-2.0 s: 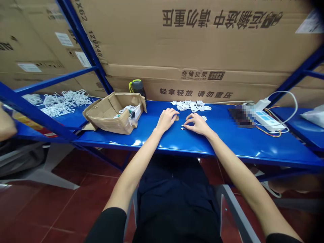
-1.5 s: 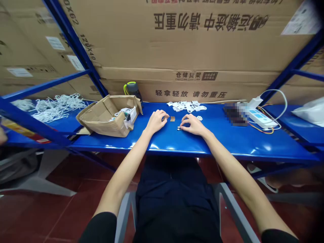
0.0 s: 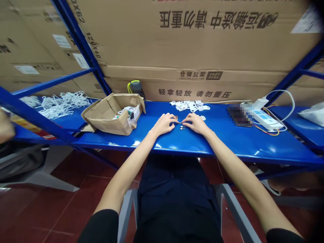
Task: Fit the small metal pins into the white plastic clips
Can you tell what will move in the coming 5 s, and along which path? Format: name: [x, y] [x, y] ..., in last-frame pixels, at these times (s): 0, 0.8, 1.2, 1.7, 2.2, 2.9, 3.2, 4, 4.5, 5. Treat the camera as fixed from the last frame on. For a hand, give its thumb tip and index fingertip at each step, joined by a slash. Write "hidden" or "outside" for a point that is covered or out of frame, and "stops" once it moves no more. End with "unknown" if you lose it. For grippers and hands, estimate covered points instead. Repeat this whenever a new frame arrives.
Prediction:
small white plastic clip: hidden hidden hidden [192, 123] [191, 121] [182, 118] [181, 117] stops
left hand: [173, 124]/[179, 124] [180, 122]/[179, 122] [177, 119]/[177, 120] stops
right hand: [183, 123]/[181, 123] [182, 121]/[182, 122] [195, 120]/[191, 120] [192, 123]/[191, 122] [190, 121]/[190, 122] [182, 118]/[183, 116] [181, 118]/[181, 117] [181, 119]/[180, 120] [180, 118]/[179, 118] [181, 119]/[180, 120]

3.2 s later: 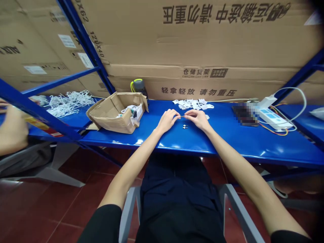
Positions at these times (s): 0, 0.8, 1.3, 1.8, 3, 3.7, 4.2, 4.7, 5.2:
small metal pin: [182, 117] [182, 118] [182, 116] [183, 118] [185, 123] stops
small white plastic clip: [184, 116] [183, 118] [182, 116] [183, 118] [184, 123] stops
right hand: [184, 117]/[185, 116] [184, 118]/[183, 119] [184, 116]/[182, 116] [185, 118]/[184, 119] [189, 119]/[187, 119] [188, 117]/[186, 117] [185, 118]/[183, 119] [201, 114]/[201, 116] [203, 116]/[203, 118]

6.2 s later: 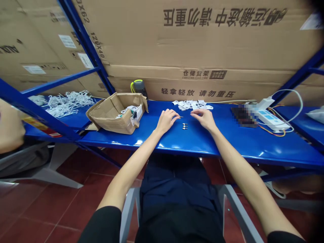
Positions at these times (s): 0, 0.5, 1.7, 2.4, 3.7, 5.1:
small white plastic clip: [191, 114] [184, 117] [184, 118] [183, 118] [183, 119] [184, 122]
right hand: [191, 113]/[191, 114] [185, 117]/[185, 116] [183, 117]/[185, 118] [183, 117]/[185, 119] [183, 118]/[182, 118] [186, 122]/[186, 123]

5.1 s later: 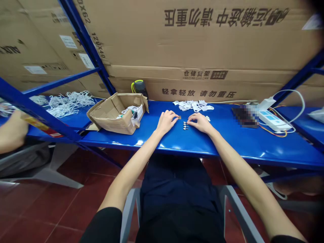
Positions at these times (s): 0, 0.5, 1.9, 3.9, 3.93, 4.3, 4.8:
small metal pin: [185, 122] [186, 123] [156, 120] stops
left hand: [178, 118]/[178, 118] [178, 119]/[179, 119] [181, 138]/[179, 128] [158, 121]/[155, 114] [158, 120]/[155, 113] [173, 115]/[172, 112] [182, 121]/[183, 122]
right hand: [187, 122]/[187, 124] [187, 122]/[187, 123] [189, 139]/[191, 127] [152, 137]/[146, 122] [151, 136]/[146, 121] [183, 116]/[181, 109] [204, 114]/[203, 114]

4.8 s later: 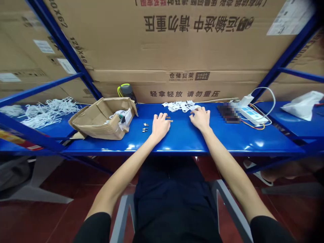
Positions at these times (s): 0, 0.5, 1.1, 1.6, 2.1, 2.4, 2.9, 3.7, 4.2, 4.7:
small white plastic clip: hidden [191, 116] [180, 120] [176, 121] [175, 120] [174, 118] [175, 118] [173, 127] stops
left hand: [171, 122]/[172, 123] [171, 120]/[172, 119] [172, 122]/[172, 123] [171, 119]/[172, 121] [172, 119]/[173, 120] [173, 119]/[174, 120] [173, 120]/[174, 118] [162, 118]/[167, 118] [168, 121]/[172, 120] [172, 123]/[174, 122]
right hand: [192, 114]/[191, 114] [190, 115]/[189, 117] [181, 119]/[179, 120] [177, 122]/[176, 122] [176, 121]/[174, 120] [176, 121]/[174, 119] [176, 120]/[175, 118] [173, 127]/[174, 128] [181, 118]/[179, 118] [176, 121]/[175, 123]

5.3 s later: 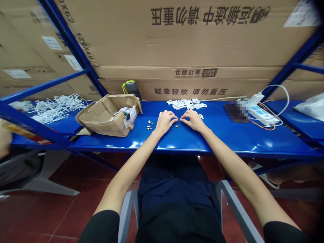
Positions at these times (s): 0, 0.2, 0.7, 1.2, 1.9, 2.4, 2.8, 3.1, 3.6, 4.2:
small white plastic clip: hidden hidden hidden [196, 117] [181, 115] [181, 114] [180, 115] [179, 115] [179, 116] [177, 120]
right hand: [180, 119]/[180, 121] [181, 118]/[180, 119] [202, 114]/[199, 114] [198, 117]/[198, 117] [181, 115]/[182, 117] [180, 114]/[182, 117] [180, 115]/[182, 116] [180, 116]/[179, 113] [179, 117]/[179, 116] [178, 119]/[178, 120]

